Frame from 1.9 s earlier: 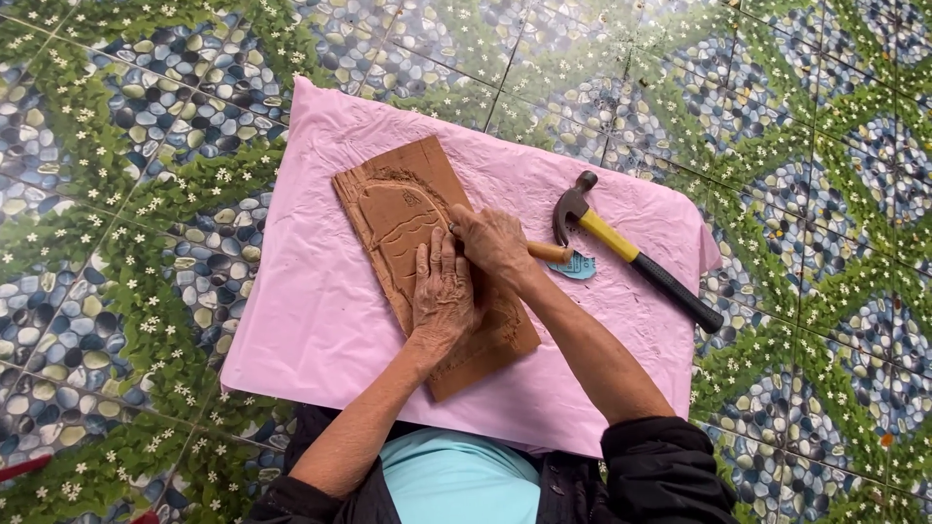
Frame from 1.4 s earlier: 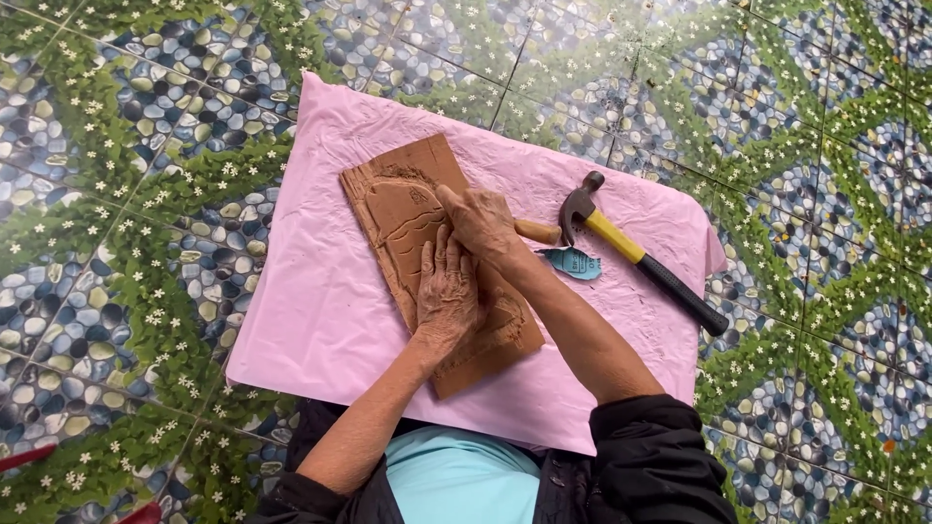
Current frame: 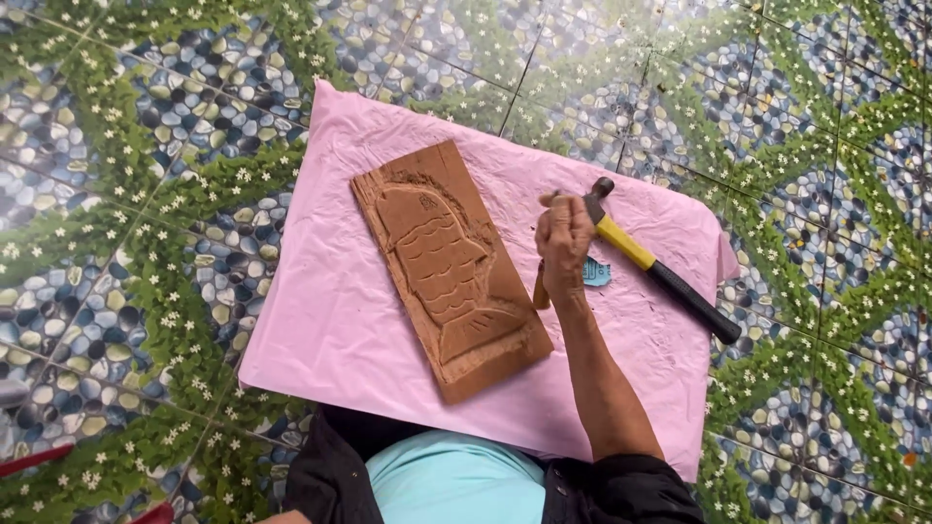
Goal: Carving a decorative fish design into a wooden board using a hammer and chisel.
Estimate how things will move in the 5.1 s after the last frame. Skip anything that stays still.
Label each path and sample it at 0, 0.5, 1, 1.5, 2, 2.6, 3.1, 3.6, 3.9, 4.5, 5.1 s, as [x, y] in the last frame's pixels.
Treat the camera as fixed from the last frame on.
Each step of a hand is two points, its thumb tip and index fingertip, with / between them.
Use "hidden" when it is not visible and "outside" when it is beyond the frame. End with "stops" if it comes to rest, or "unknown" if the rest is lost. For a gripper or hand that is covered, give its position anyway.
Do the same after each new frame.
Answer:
wood-handled chisel: [549, 252] [532, 243] [495, 250] [480, 246] [481, 254] [503, 272] [481, 235] [499, 223] [496, 222] [479, 216] [490, 251]
right hand: [561, 196]/[542, 201] [535, 216]/[533, 218] [502, 266]/[489, 231] [479, 248]/[475, 224] [475, 260]/[472, 231] [502, 291]/[486, 262] [473, 237]/[468, 229] [491, 231]/[481, 212] [499, 228]/[488, 207] [498, 237]/[474, 198] [491, 265]/[480, 246]

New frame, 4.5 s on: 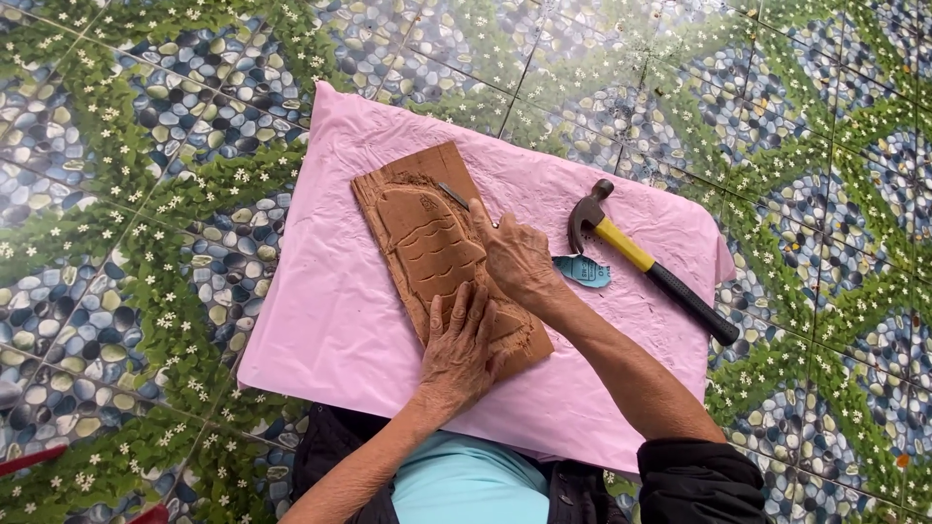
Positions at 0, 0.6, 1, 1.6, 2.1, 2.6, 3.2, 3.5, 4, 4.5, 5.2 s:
wood-handled chisel: [482, 217] [492, 252] [488, 230] [498, 234] [512, 269] [490, 234] [505, 236] [505, 262] [507, 261] [502, 272] [491, 269]
left hand: [505, 354]/[492, 302] [498, 341]/[491, 299] [494, 341]/[493, 300] [491, 340]/[493, 300] [491, 339]/[492, 298] [493, 340]/[494, 300] [490, 339]/[494, 297] [491, 340]/[494, 298] [491, 340]/[494, 298] [489, 341]/[492, 299] [492, 352]/[495, 303]
right hand: [501, 238]/[477, 198] [493, 266]/[482, 246] [488, 234]/[469, 213] [502, 245]/[485, 223] [506, 289]/[501, 273] [488, 239]/[481, 234] [499, 243]/[477, 217] [500, 262]/[481, 235] [505, 270]/[491, 239] [496, 287]/[487, 246] [486, 279]/[480, 242]

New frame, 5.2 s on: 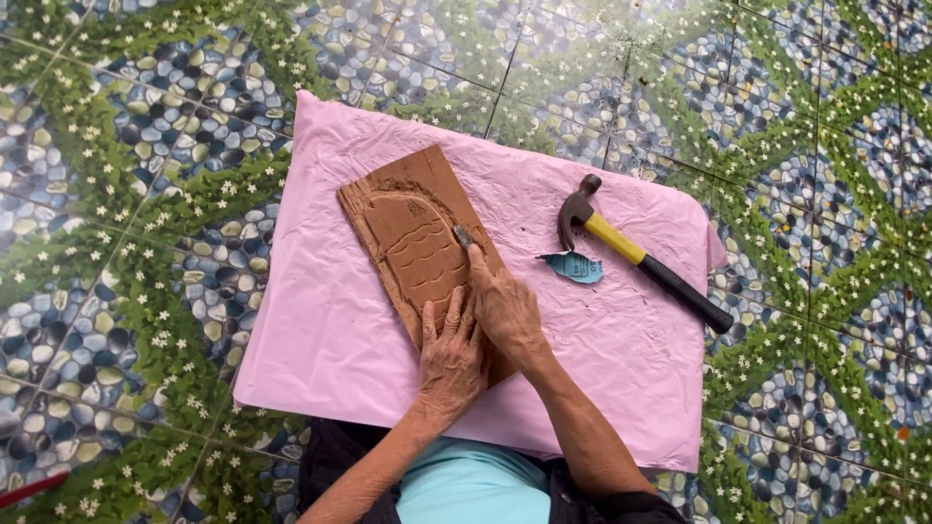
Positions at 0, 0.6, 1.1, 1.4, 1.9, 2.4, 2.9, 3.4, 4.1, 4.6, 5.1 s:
wood-handled chisel: [482, 271] [486, 273] [508, 283] [497, 279] [478, 260] [482, 266] [481, 256] [470, 249] [484, 255] [484, 258] [475, 253]
left hand: [487, 353]/[487, 304] [487, 355]/[490, 305] [488, 345]/[488, 304] [485, 327]/[479, 309] [479, 334]/[477, 302] [477, 334]/[476, 303] [482, 332]/[479, 305] [483, 331]/[481, 302] [485, 332]/[479, 306] [482, 326]/[477, 307] [421, 183]/[404, 150]
right hand: [477, 281]/[470, 244] [480, 282]/[470, 249] [501, 306]/[504, 256] [495, 292]/[491, 261] [474, 268]/[471, 246] [479, 273]/[473, 250] [476, 263]/[470, 242] [465, 255]/[459, 233] [483, 261]/[475, 239] [482, 262]/[474, 240] [470, 258]/[463, 245]

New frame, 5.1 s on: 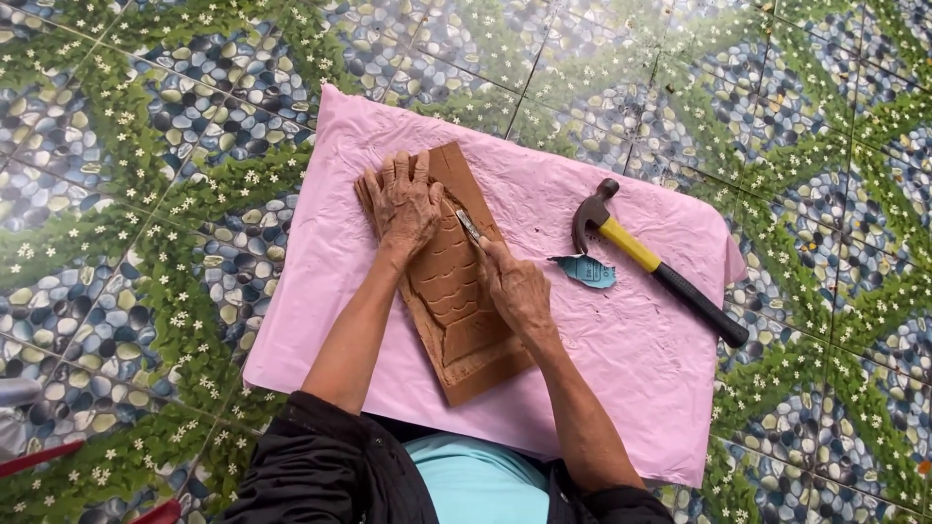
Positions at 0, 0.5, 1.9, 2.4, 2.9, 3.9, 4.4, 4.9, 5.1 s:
wood-handled chisel: [489, 255] [493, 257] [514, 276] [506, 259] [499, 237] [422, 176] [414, 199] [402, 197] [404, 200]
blue scrap of sandpaper: [585, 271] [585, 271] [585, 271] [585, 271] [585, 271] [576, 265] [465, 215] hidden hidden
left hand: [439, 184]/[424, 151] [435, 186]/[420, 144] [433, 187]/[419, 144] [436, 189]/[421, 144] [436, 187]/[421, 141] [443, 182]/[463, 184] [431, 228]/[418, 217] [418, 219]/[412, 213] [418, 216]/[412, 214]
right hand: [484, 260]/[478, 246] [487, 262]/[481, 248] [503, 283]/[497, 265] [498, 264]/[486, 245] [497, 242]/[481, 225] [575, 263]/[571, 258] [468, 202]/[471, 197] [472, 229]/[475, 232] [488, 196]/[480, 197]

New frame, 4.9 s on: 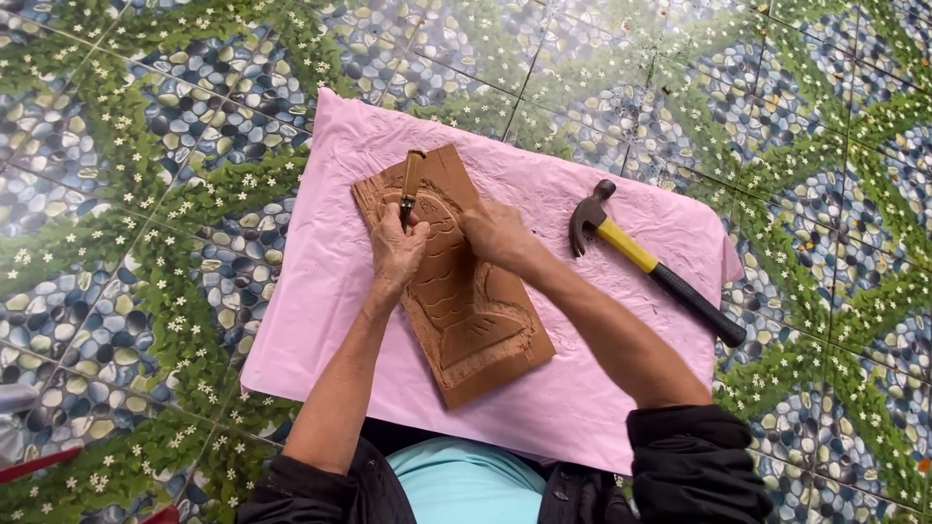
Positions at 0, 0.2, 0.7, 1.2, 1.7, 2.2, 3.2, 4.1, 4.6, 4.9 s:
wood-handled chisel: [406, 205] [408, 208] [411, 204] [462, 229] [531, 267] [492, 225] [491, 230] [497, 288] stops
left hand: [422, 227]/[416, 221] [422, 224]/[415, 222] [416, 210]/[415, 221] [459, 230]/[470, 231] [513, 265]/[515, 239] [449, 237]/[439, 199] stops
right hand: [474, 237]/[477, 241] [491, 205]/[484, 206] [484, 236]/[471, 234] [522, 252]/[529, 197] [548, 249]/[544, 278] [485, 211]/[494, 236] [484, 220]/[491, 243] [477, 314]/[483, 294] [506, 316]/[502, 285] [501, 301]/[496, 273]

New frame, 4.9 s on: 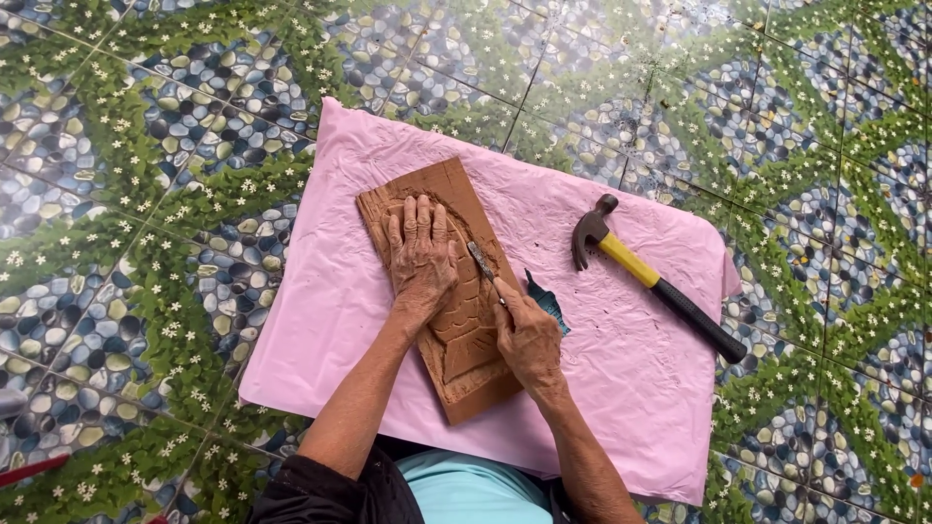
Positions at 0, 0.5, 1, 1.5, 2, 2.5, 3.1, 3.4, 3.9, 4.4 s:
wood-handled chisel: [499, 293] [505, 292] [484, 265] [494, 275] [495, 285] [496, 289] [483, 269] [485, 266] [483, 261] [500, 276]
right hand: [499, 306]/[495, 277] [503, 306]/[498, 284] [482, 275]/[474, 255] [493, 291]/[484, 269] [496, 301]/[489, 280] [494, 306]/[488, 282] [477, 279]/[474, 259] [480, 276]/[477, 260] [478, 269]/[473, 250] [498, 291]/[490, 270]

